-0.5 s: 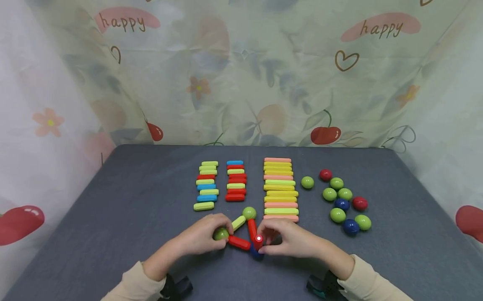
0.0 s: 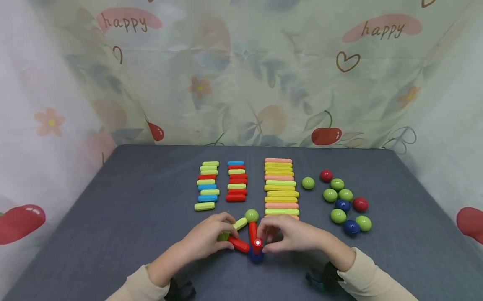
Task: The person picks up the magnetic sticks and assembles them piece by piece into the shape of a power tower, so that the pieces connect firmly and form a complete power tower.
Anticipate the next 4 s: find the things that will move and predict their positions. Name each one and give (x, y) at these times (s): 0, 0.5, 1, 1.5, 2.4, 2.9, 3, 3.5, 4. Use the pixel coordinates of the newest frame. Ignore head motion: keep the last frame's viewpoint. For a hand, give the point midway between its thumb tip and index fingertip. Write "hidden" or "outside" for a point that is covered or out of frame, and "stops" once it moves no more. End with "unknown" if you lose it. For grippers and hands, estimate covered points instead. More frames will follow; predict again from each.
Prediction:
short red magnetic stick: (235, 199) (235, 199) (235, 199) (240, 198) (255, 208) (255, 210) (255, 211) (257, 213) (258, 219)
left hand: (236, 240) (235, 240) (235, 239) (235, 239) (234, 240) (233, 237) (232, 236) (228, 228) (225, 233)
right hand: (260, 239) (244, 199) (238, 198) (242, 198) (255, 208) (254, 211) (254, 211) (257, 214) (256, 220)

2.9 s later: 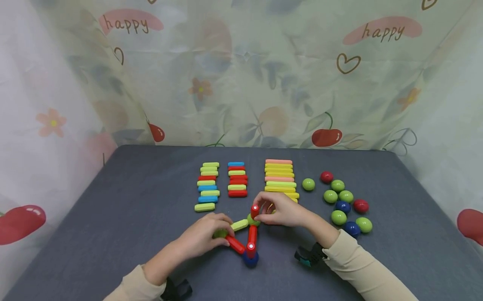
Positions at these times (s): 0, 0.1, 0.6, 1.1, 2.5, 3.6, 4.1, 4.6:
short red magnetic stick: (255, 212) (255, 212) (257, 214) (258, 220) (252, 248) stops
short red magnetic stick: (238, 194) (238, 194) (238, 194) (238, 194) (237, 194) (248, 203) (249, 211) (247, 211)
left hand: (233, 238) (232, 237) (229, 229) (226, 234) (223, 241) stops
right hand: (255, 212) (255, 212) (257, 215) (256, 221) (241, 195) (246, 205) (248, 212) (246, 213)

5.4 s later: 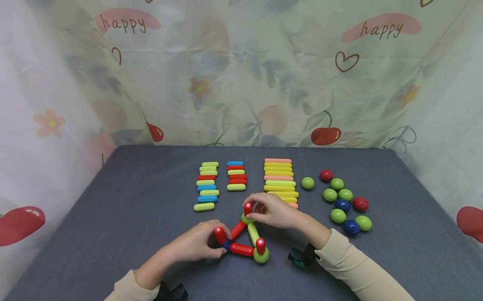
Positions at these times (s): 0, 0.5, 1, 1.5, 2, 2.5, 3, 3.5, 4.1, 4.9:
green magnetic ball: (307, 183) (308, 183) (308, 183) (296, 180) (259, 200) (253, 202) stops
green magnetic ball: (337, 216) (337, 216) (337, 216) (337, 216) (337, 216) (337, 216) (337, 216) (338, 215) (305, 212) (269, 236)
right hand: (246, 212) (288, 181) (303, 181) (292, 179) (258, 199) (253, 202) (277, 199) (326, 210) (302, 210) (268, 230)

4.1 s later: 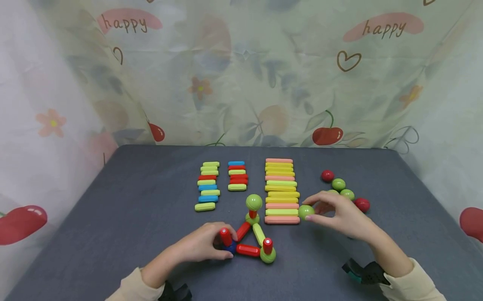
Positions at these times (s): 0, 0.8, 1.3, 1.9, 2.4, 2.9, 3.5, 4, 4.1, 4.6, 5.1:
short red magnetic stick: (268, 246) (269, 249) (273, 244) (272, 232) (273, 229) (273, 227) (272, 222) (272, 222) (271, 222) (268, 223) (261, 224)
short red magnetic stick: (253, 214) (253, 214) (246, 220) (239, 222) (239, 222) (239, 222) (238, 221) (238, 221) (238, 221) (234, 226) (231, 241)
green magnetic ball: (254, 202) (254, 203) (247, 209) (240, 210) (240, 210) (240, 209) (240, 210) (240, 210) (240, 209) (235, 213) (231, 228)
green magnetic ball: (306, 212) (270, 236) (273, 230) (270, 219) (271, 216) (271, 214) (271, 211) (272, 211) (271, 211) (266, 210) (259, 213)
dark blue magnetic ball: (344, 206) (344, 206) (344, 206) (344, 205) (343, 203) (288, 220) (260, 249) (260, 250) (260, 250) (264, 252) (276, 254)
left hand: (235, 244) (235, 245) (238, 259) (246, 264) (248, 261) (250, 259) (253, 257) (237, 221) (242, 219) (240, 227) (237, 242)
right hand: (303, 211) (268, 230) (279, 217) (336, 201) (336, 200) (288, 217) (260, 244) (261, 246) (260, 246) (278, 219) (281, 222)

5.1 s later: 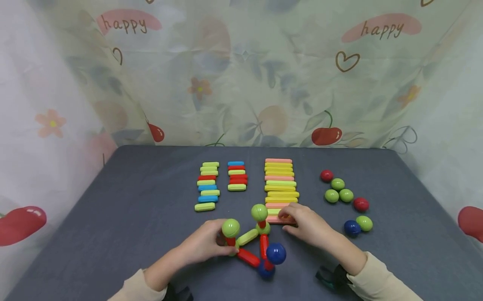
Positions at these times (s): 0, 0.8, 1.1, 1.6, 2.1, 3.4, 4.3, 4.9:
short red magnetic stick: (261, 224) (261, 227) (261, 227) (256, 223) (257, 223) hidden hidden (233, 227)
short red magnetic stick: (231, 241) (237, 255) (237, 255) (234, 257) (234, 258) (234, 259) (233, 261) (234, 264)
green magnetic ball: (231, 228) (236, 242) (236, 241) (233, 244) (234, 243) (233, 245) (231, 247) (231, 251)
green magnetic ball: (259, 212) (259, 217) (259, 216) (257, 211) (258, 211) (256, 211) (243, 209) (230, 215)
dark blue magnetic ball: (276, 253) (288, 253) (288, 252) (284, 246) (285, 250) (285, 251) (281, 239) (276, 230)
long pink magnetic stick: (281, 220) (283, 216) (280, 223) (272, 233) (270, 236) (266, 238) (259, 232) (251, 231)
long light green magnetic stick: (278, 212) (278, 212) (278, 212) (278, 212) (278, 212) (278, 212) (282, 216) (289, 206)
left hand: (237, 242) (259, 219) (262, 221) (259, 218) (259, 218) (258, 219) (248, 216) (237, 225)
right hand: (280, 221) (283, 218) (277, 218) (271, 229) (268, 232) (266, 233) (282, 217) (287, 208)

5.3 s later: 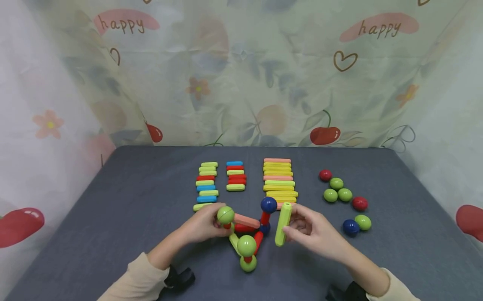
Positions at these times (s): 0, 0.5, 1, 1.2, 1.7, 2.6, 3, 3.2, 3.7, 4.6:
short red magnetic stick: (227, 226) (227, 233) (228, 237) (228, 237) (228, 238) (229, 243) (229, 251) (229, 254) (240, 261) (265, 255)
short red magnetic stick: (248, 259) (261, 263) (264, 265) (264, 265) (264, 265) (270, 252) (269, 249) (268, 245) (272, 235) (265, 214)
green magnetic ball: (247, 246) (261, 251) (264, 252) (264, 252) (264, 251) (271, 241) (271, 236) (270, 233) (274, 222) (268, 202)
green magnetic ball: (226, 215) (225, 221) (226, 224) (226, 224) (226, 225) (227, 230) (225, 239) (225, 242) (239, 249) (267, 243)
dark blue magnetic ball: (269, 205) (265, 202) (264, 202) (263, 202) (263, 205) (253, 202) (245, 202) (240, 202) (236, 204) (229, 212)
long pink magnetic stick: (247, 222) (246, 222) (246, 224) (247, 224) (247, 225) (242, 224) (237, 227) (235, 228) (237, 232) (247, 238)
long light green magnetic stick: (283, 224) (266, 230) (265, 231) (265, 231) (265, 231) (259, 223) (255, 223) (253, 223) (254, 221) (249, 216)
long pink magnetic stick: (281, 205) (281, 205) (281, 205) (281, 205) (281, 205) (281, 205) (281, 205) (280, 206) (281, 209) (277, 222)
left hand: (232, 224) (234, 234) (229, 222) (241, 200) (260, 200) (255, 209) (247, 209) (245, 210) (243, 213) (238, 218)
right hand: (280, 220) (264, 233) (264, 235) (263, 235) (264, 235) (260, 224) (278, 210) (281, 210) (284, 210) (274, 224)

